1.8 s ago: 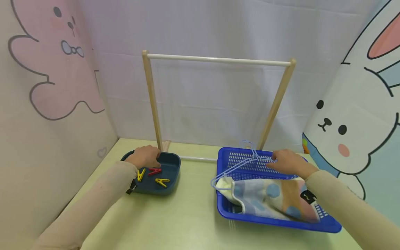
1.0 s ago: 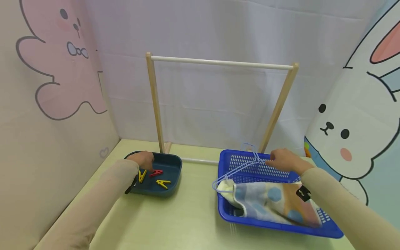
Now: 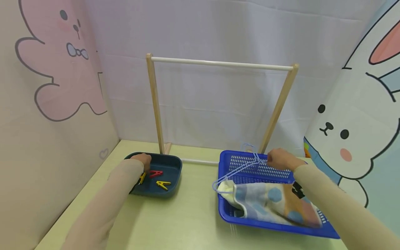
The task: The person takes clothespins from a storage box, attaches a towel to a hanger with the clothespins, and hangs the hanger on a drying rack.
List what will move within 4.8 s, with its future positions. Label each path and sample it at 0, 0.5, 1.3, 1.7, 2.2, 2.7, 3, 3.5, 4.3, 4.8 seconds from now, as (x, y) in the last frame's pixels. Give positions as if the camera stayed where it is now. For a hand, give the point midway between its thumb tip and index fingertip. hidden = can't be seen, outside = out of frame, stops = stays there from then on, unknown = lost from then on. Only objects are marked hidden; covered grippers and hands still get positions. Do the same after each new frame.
yellow clothespin: (142, 178) (142, 178) hidden hidden (142, 175) (139, 172) (137, 172) (141, 171) (149, 163) (156, 159)
light blue wire hanger: (258, 162) (258, 162) (259, 162) (260, 162) (262, 161) (263, 160) (264, 160) (265, 159) (267, 155) (276, 149)
left hand: (147, 170) (145, 170) (145, 171) (146, 171) (143, 169) (140, 165) (139, 165) (144, 165) (151, 161) (157, 158)
right hand: (266, 165) (266, 165) (266, 165) (266, 165) (269, 164) (269, 164) (266, 161) (263, 158) (269, 152) (273, 146)

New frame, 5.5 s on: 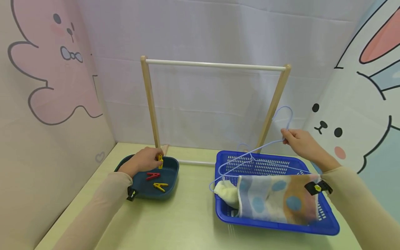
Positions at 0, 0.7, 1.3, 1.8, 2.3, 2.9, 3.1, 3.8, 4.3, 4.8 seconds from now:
yellow clothespin: (161, 162) (174, 154) (198, 145) (209, 147) (220, 155) (225, 158) (228, 158) (233, 164) (236, 167) (237, 167)
left hand: (162, 160) (175, 151) (197, 144) (207, 146) (218, 153) (224, 158) (226, 159) (231, 164) (234, 166) (235, 166)
right hand: (282, 137) (286, 130) (280, 130) (278, 133) (276, 134) stops

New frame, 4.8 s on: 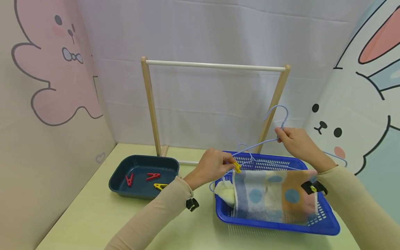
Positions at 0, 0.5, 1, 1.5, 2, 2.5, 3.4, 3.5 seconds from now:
yellow clothespin: (237, 167) (238, 168) (240, 170) (241, 170) (240, 170) (240, 168) (244, 162) hidden
light blue wire hanger: (279, 140) (279, 139) (279, 139) (279, 139) (279, 140) (280, 139) (290, 133) hidden
left hand: (235, 166) (235, 166) (238, 167) (239, 169) (239, 170) (239, 168) (213, 157) unknown
right hand: (276, 136) (276, 135) (276, 136) (275, 136) (275, 136) (277, 135) (288, 129) unknown

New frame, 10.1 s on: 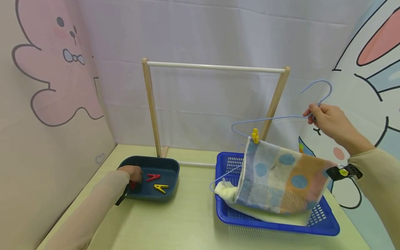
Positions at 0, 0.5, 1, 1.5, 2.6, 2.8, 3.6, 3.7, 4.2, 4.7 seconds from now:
yellow clothespin: (256, 136) (254, 137) (253, 137) (253, 137) (254, 130) (251, 132) (244, 141) (243, 141) (240, 142) (238, 144)
red clothespin: (132, 185) (134, 185) (134, 185) (133, 183) (140, 174) (142, 172) (151, 167) (153, 166) (169, 155) (188, 151)
light blue wire hanger: (308, 117) (306, 118) (305, 119) (305, 118) (309, 111) (304, 115) (292, 128) (290, 129) (283, 133) (281, 136)
pastel polka-dot towel: (283, 178) (282, 179) (281, 179) (281, 180) (281, 173) (280, 175) (273, 181) (272, 181) (269, 183) (268, 184)
left hand: (139, 178) (141, 179) (139, 181) (139, 177) (146, 168) (147, 167) (157, 161) (159, 161) (171, 156) (190, 154)
right hand: (306, 111) (305, 112) (303, 112) (303, 112) (308, 104) (302, 109) (289, 122) (288, 124) (282, 128) (279, 131)

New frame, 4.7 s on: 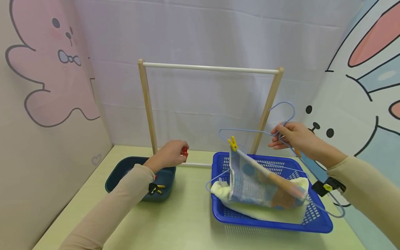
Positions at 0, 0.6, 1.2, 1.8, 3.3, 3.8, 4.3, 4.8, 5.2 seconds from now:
yellow clothespin: (233, 144) (230, 146) (229, 147) (228, 147) (230, 136) stops
red clothespin: (184, 151) (196, 157) (206, 160) (215, 162) (238, 164) (245, 170) (256, 180) (265, 186) (269, 189)
light blue wire hanger: (275, 135) (269, 139) (266, 141) (265, 142) (271, 132) (269, 131) stops
pastel polka-dot towel: (262, 183) (261, 183) (260, 183) (259, 184) (255, 180) (255, 180) (256, 184) (257, 190) (258, 192)
left hand: (186, 154) (198, 158) (206, 161) (214, 164) (237, 166) (243, 172) (252, 180) (262, 185) (268, 189)
right hand: (273, 131) (267, 135) (264, 138) (262, 139) (268, 128) (265, 127) stops

